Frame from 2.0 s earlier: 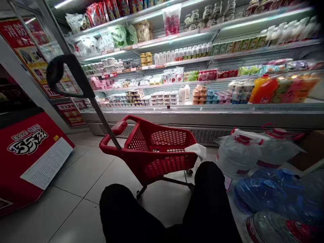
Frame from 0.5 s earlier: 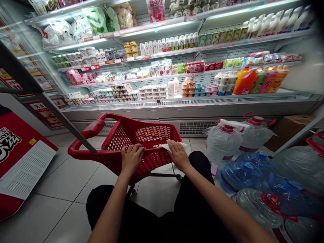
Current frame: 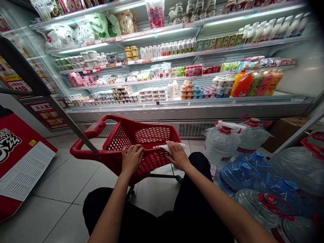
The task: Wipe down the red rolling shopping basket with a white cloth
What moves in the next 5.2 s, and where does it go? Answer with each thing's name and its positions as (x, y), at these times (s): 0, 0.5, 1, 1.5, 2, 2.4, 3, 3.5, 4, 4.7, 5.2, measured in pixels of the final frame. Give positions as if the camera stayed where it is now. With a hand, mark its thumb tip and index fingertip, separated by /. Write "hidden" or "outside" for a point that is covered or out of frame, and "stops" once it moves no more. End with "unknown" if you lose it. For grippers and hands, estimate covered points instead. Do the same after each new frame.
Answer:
red rolling shopping basket: (139, 149) (139, 149) (138, 151) (138, 151) (138, 151) (144, 152) (144, 149) (143, 147) (143, 143) (140, 141) (140, 141)
white cloth: (172, 147) (172, 149) (183, 149) (183, 149) (183, 149) (177, 151) (175, 146) (156, 148) (146, 146) (159, 142) (166, 144)
left hand: (143, 152)/(146, 150) (144, 152)/(145, 150) (138, 135)/(140, 149) (130, 138)/(142, 158) (134, 138)/(146, 155) (152, 154)/(148, 154) (150, 152)/(148, 151) (147, 153)/(147, 141) (145, 150)/(146, 139) (147, 146)/(144, 136) (140, 142)/(140, 135)
right hand: (167, 155)/(166, 141) (166, 151)/(165, 139) (172, 127)/(166, 146) (172, 130)/(168, 150) (172, 131)/(168, 149) (172, 153)/(170, 142) (179, 150)/(174, 141) (164, 153)/(157, 144) (154, 151)/(148, 141) (165, 146)/(161, 138) (172, 147)/(165, 140)

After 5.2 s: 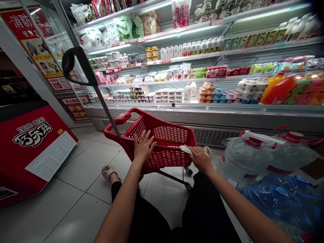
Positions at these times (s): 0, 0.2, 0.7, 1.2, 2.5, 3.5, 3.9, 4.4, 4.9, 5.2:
red rolling shopping basket: (156, 142) (157, 141) (154, 140) (154, 139) (153, 141) (160, 139) stops
white cloth: (186, 149) (172, 150) (187, 154) (179, 153) (181, 147) (173, 163) (180, 164) (178, 162) (189, 154) (179, 158)
left hand: (156, 143)/(156, 135) (164, 146)/(161, 137) (163, 147)/(162, 141) (160, 146)/(160, 141) (157, 155)/(159, 145) (169, 154)/(172, 149) (177, 158)/(178, 161) (180, 158)/(181, 156) (175, 166)/(178, 162) (171, 169)/(173, 168)
right hand: (189, 153)/(183, 144) (178, 156)/(173, 144) (193, 160)/(185, 149) (184, 157)/(177, 149) (187, 151)/(181, 141) (181, 166)/(169, 165) (184, 169)/(174, 166) (184, 168)/(173, 163) (199, 165)/(190, 154) (193, 170)/(178, 159)

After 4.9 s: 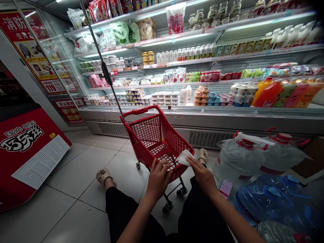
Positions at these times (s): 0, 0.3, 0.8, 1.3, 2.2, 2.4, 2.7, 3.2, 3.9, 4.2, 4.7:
white cloth: (184, 158) (175, 161) (173, 159) (173, 157) (178, 152) (163, 163) (176, 154) (173, 158) (178, 154) (171, 161) (171, 162)
left hand: (170, 170)/(173, 166) (166, 173)/(169, 172) (160, 172)/(162, 171) (161, 172)/(163, 172) (161, 171)/(160, 172) (160, 172)/(161, 171) (159, 172)/(159, 172) (157, 172)/(157, 172) (157, 172)/(155, 173) (152, 165)/(152, 169) (157, 164)/(161, 159)
right hand: (194, 168)/(185, 158) (188, 174)/(174, 163) (185, 169)/(171, 160) (184, 166)/(172, 158) (187, 162)/(178, 153) (173, 171)/(163, 163) (184, 163)/(174, 155) (182, 166)/(172, 158) (188, 163)/(178, 155) (181, 167)/(171, 161) (180, 171)/(170, 164)

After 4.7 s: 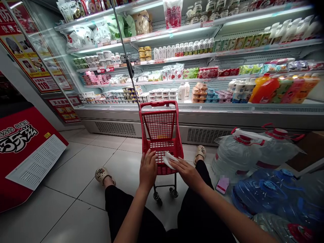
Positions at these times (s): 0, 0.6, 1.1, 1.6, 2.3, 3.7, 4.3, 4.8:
red rolling shopping basket: (161, 140) (161, 141) (157, 142) (153, 144) (148, 145) (162, 148) stops
white cloth: (170, 160) (175, 146) (169, 143) (158, 159) (159, 148) (187, 131) (194, 126) (198, 124)
left hand: (155, 162)/(159, 157) (163, 169)/(166, 160) (154, 168)/(156, 168) (142, 169)/(144, 173) (156, 170)/(155, 164) (152, 168)/(153, 161) (149, 167)/(151, 162) (149, 167)/(150, 163)
right hand: (179, 169)/(169, 163) (183, 152)/(174, 149) (178, 148)/(169, 146) (167, 159)/(159, 160) (164, 152)/(157, 152) (195, 140)/(186, 133) (200, 135)/(193, 127) (203, 134)/(195, 125)

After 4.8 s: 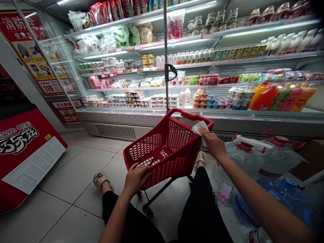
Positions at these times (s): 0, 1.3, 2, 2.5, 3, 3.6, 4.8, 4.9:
red rolling shopping basket: (164, 151) (163, 152) (160, 151) (160, 151) (161, 151) (159, 151) (151, 150) (151, 150)
white cloth: (200, 129) (194, 135) (181, 143) (178, 145) (183, 140) (179, 143) (178, 138) (186, 134)
left hand: (150, 172)/(151, 168) (170, 164)/(173, 152) (166, 164)/(171, 153) (165, 165)/(167, 151) (156, 170)/(158, 159) (155, 171)/(154, 159) (175, 152)/(174, 140) (173, 152)/(174, 141)
right hand: (204, 139)/(197, 131) (199, 146)/(191, 136) (191, 152)/(181, 144) (187, 155)/(177, 147) (190, 152)/(181, 143) (186, 153)/(177, 144) (187, 146)/(176, 141) (195, 142)/(185, 137)

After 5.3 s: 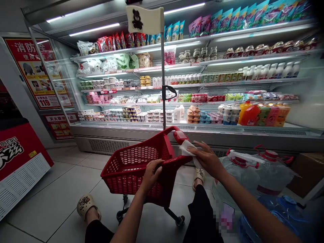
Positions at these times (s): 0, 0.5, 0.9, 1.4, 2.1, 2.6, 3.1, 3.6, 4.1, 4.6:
red rolling shopping basket: (147, 167) (143, 160) (143, 156) (143, 156) (151, 156) (153, 155) (154, 155) (155, 155) (154, 155) (151, 152)
white cloth: (188, 148) (168, 156) (163, 159) (159, 153) (164, 150) (164, 153) (162, 151) (171, 141) (153, 151) (153, 147)
left hand: (160, 167)/(164, 162) (159, 158)/(160, 151) (157, 160)/(157, 166) (152, 161)/(151, 168) (168, 165)/(162, 166) (168, 166)/(161, 166) (164, 171)/(158, 163) (148, 166)/(148, 157) (139, 166)/(141, 149) (153, 160)/(152, 157)
right hand: (196, 155)/(187, 150) (177, 158)/(168, 157) (167, 161)/(161, 162) (163, 156)/(159, 158) (170, 149)/(165, 149) (172, 155)/(165, 155) (170, 159)/(163, 151) (175, 151)/(171, 142) (160, 158)/(153, 151) (155, 156)/(150, 147)

